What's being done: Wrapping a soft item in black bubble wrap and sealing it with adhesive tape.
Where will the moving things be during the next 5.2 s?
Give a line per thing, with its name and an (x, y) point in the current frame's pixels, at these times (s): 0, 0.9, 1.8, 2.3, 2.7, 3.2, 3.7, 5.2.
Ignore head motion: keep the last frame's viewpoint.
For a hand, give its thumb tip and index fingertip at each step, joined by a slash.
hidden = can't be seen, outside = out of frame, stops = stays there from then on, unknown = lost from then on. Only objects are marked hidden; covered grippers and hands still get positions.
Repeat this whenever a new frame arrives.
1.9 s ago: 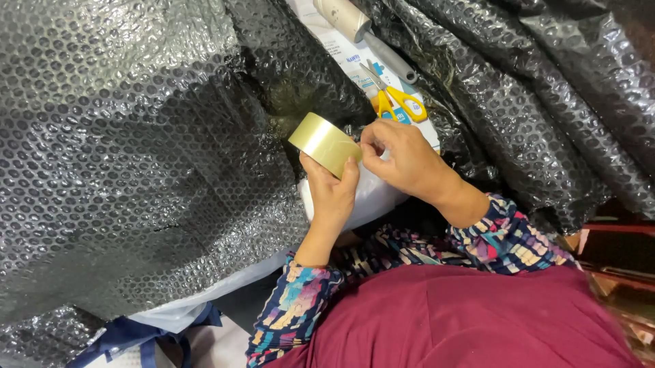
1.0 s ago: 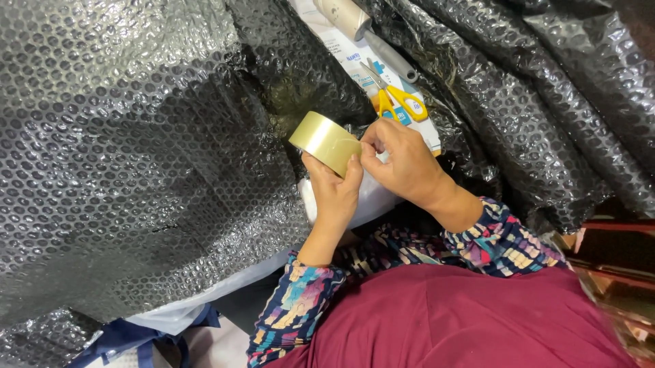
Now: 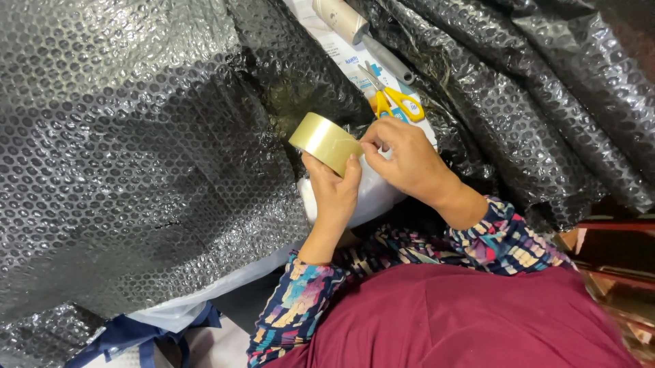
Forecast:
roll of clear yellowish packing tape: (325, 143) (326, 145) (322, 144) (323, 143) (322, 141) (325, 146) (322, 151) (311, 159)
left hand: (356, 158)/(327, 145) (358, 161)/(328, 145) (354, 160)/(324, 145) (352, 159)/(325, 142) (349, 157)/(325, 143) (356, 168)/(326, 145) (333, 179)/(326, 154) (311, 173)/(305, 166)
right hand: (365, 142)/(367, 145) (364, 149)/(367, 148) (362, 149)/(361, 145) (359, 139)/(357, 139) (361, 136)/(356, 135) (367, 132)/(357, 133) (332, 179)/(327, 155) (335, 165)/(336, 164)

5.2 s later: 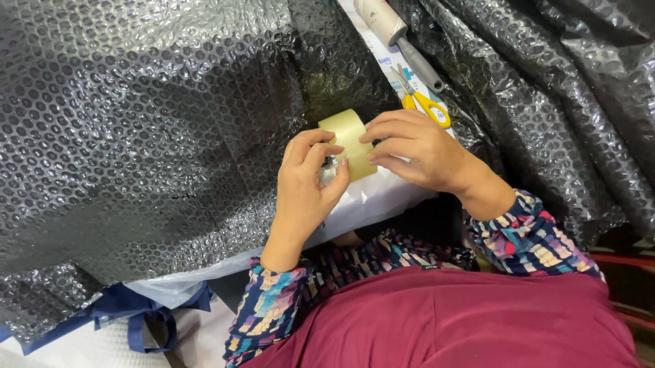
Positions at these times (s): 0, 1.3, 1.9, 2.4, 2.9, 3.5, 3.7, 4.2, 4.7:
left hand: (346, 159)/(341, 151) (352, 157)/(342, 154) (346, 165)/(342, 150) (355, 147)/(345, 146) (354, 149)/(345, 148) (354, 160)/(342, 151) (356, 151)/(346, 151) (350, 140)/(340, 145) (368, 169)/(350, 129)
right hand: (369, 155)/(370, 155) (359, 148)/(359, 148) (357, 148)/(360, 149) (360, 146)/(360, 146) (360, 148)/(365, 149) (359, 151)/(366, 153) (359, 149)/(364, 151) (361, 145)/(364, 149) (366, 145)/(372, 149)

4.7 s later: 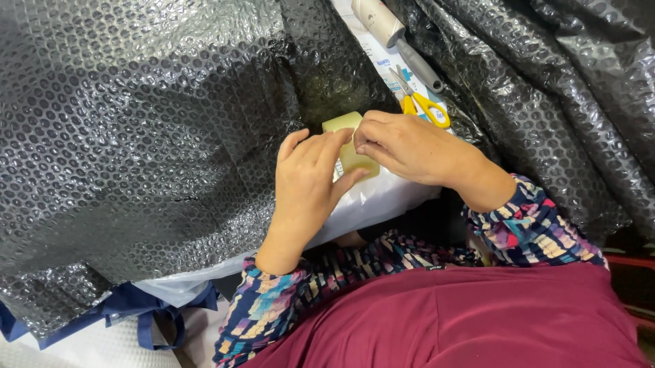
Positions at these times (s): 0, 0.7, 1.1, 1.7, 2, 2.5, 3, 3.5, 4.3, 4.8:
left hand: (368, 170)/(350, 131) (358, 152)/(351, 151) (362, 165)/(350, 137) (355, 170)/(345, 159) (349, 162)/(342, 161) (352, 169)/(344, 152) (355, 169)/(347, 162) (354, 155)/(345, 158) (350, 160)/(345, 157) (345, 147)/(344, 148)

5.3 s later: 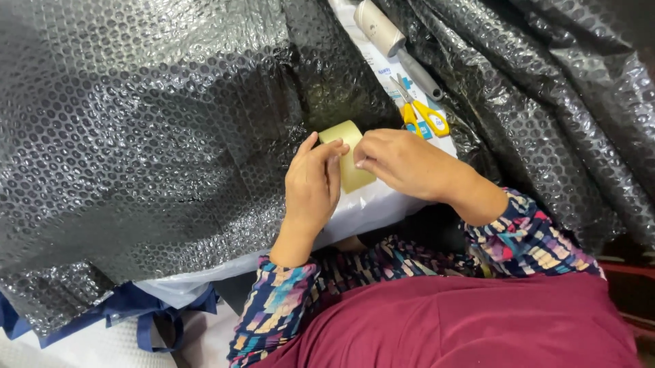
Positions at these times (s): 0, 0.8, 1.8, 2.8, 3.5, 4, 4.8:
roll of clear yellowish packing tape: (347, 155) (350, 153) (355, 153) (353, 156) (358, 157) (365, 160) (365, 160)
yellow-handled scissors: (417, 108) (417, 108) (416, 104) (418, 149) (408, 145) (423, 155) (428, 106)
small piece of clear tape: hidden hidden hidden hidden hidden (344, 110) (362, 140)
left hand: (337, 152)/(338, 149) (362, 153)/(339, 125) (346, 147)/(333, 137) (353, 145)/(350, 143) (361, 146)/(358, 146) (351, 133)/(350, 132) (358, 142)/(343, 147)
right hand: (359, 160)/(365, 163) (353, 157)/(358, 157) (413, 127)/(427, 117) (442, 167)/(426, 127) (434, 151)/(411, 133) (434, 171)/(415, 138) (366, 152)/(355, 129)

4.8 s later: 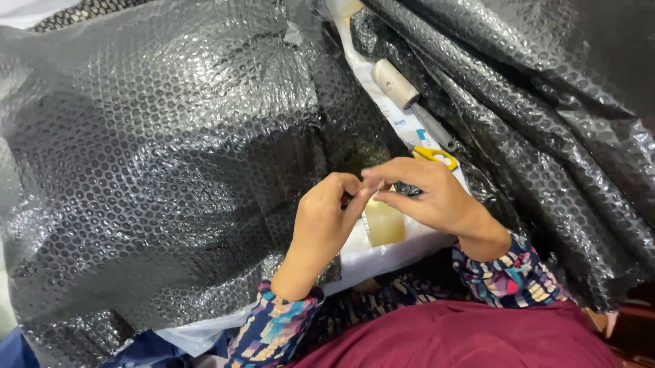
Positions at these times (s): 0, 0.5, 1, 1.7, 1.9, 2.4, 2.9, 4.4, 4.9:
roll of clear yellowish packing tape: (384, 216) (384, 216) (384, 216) (384, 216) (384, 216) (384, 216) (384, 216) (367, 205) (367, 206)
small piece of clear tape: (372, 188) (354, 162) (312, 63) (300, 92) (301, 94) (304, 95) (307, 100) (313, 113) (313, 113)
left hand: (369, 189)/(356, 194) (353, 175)/(333, 176) (319, 140)/(304, 105) (325, 146)/(303, 123) (325, 145)/(304, 124) (323, 146)/(307, 106) (330, 144)/(310, 101) (369, 232)/(354, 193) (349, 212)/(352, 185)
right hand: (376, 198)/(366, 178) (361, 155)/(353, 151) (318, 69)/(312, 38) (307, 94)/(301, 84) (308, 99)/(305, 97) (332, 112)/(319, 104) (349, 114)/(330, 110) (369, 219)/(369, 215) (374, 207)/(368, 193)

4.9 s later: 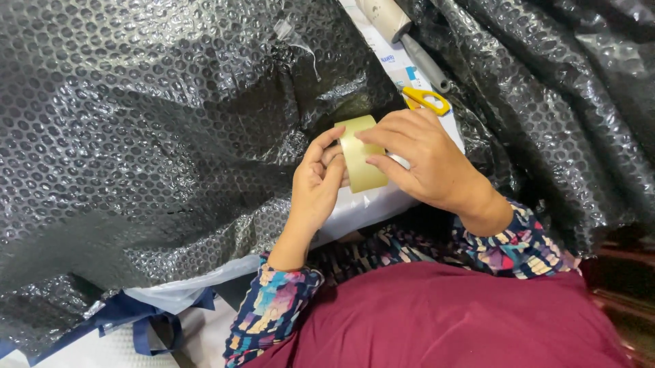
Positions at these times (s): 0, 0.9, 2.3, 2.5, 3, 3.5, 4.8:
left hand: (338, 160)/(341, 129) (352, 172)/(340, 125) (354, 182)/(347, 127) (358, 181)/(349, 127) (352, 167)/(347, 126) (356, 174)/(341, 129) (348, 173)/(336, 127)
right hand: (369, 153)/(361, 138) (353, 146)/(363, 149) (366, 172)/(375, 129) (361, 166)/(379, 131) (360, 169)/(377, 133) (377, 161)/(368, 118) (370, 170)/(369, 145)

